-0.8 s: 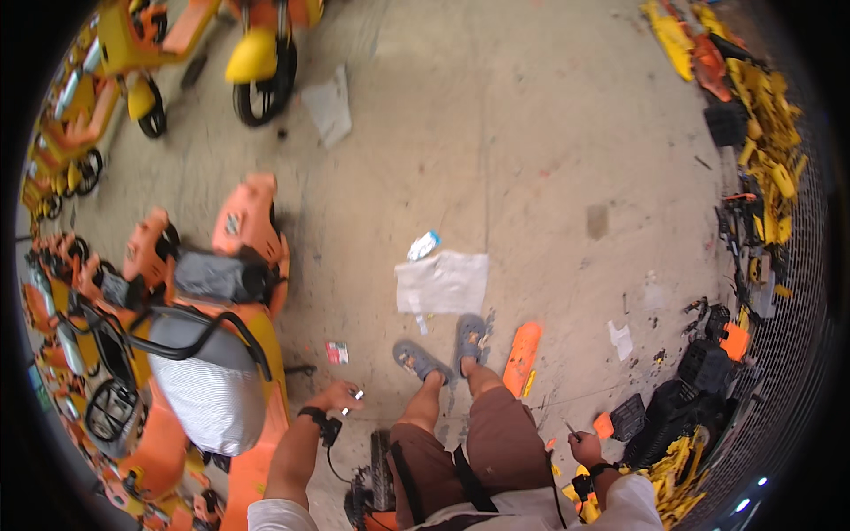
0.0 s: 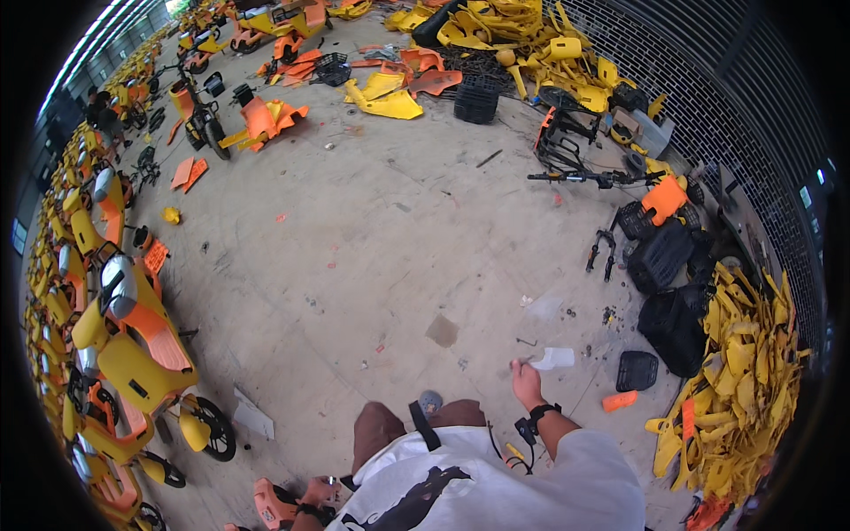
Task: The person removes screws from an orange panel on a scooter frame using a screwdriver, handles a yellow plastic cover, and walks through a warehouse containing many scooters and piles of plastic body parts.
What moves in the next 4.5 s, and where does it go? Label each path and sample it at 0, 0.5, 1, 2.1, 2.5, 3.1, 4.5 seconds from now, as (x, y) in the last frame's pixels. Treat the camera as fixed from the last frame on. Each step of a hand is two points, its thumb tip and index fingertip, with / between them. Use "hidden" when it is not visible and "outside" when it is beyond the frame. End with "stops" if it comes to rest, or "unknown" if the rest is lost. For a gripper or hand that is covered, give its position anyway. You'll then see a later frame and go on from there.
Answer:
thin metal screwdriver: (525, 361) (514, 310) (482, 218) (409, 93) (382, 60) (358, 48) (276, 34)
bunch of silver metal sockets: (331, 482) (309, 327) (302, 235) (289, 109) (290, 74) (269, 51) (221, 63)
left hand: (340, 487)/(337, 487) (317, 335)/(313, 336) (310, 240)/(305, 243) (289, 106)/(292, 108) (290, 71)/(294, 73) (269, 50)/(271, 51) (218, 63)/(218, 64)
right hand: (513, 364)/(514, 366) (520, 290)/(520, 301) (480, 212)/(478, 222) (407, 90)/(407, 96) (381, 56)/(382, 61) (356, 44)/(357, 48) (274, 34)/(275, 37)

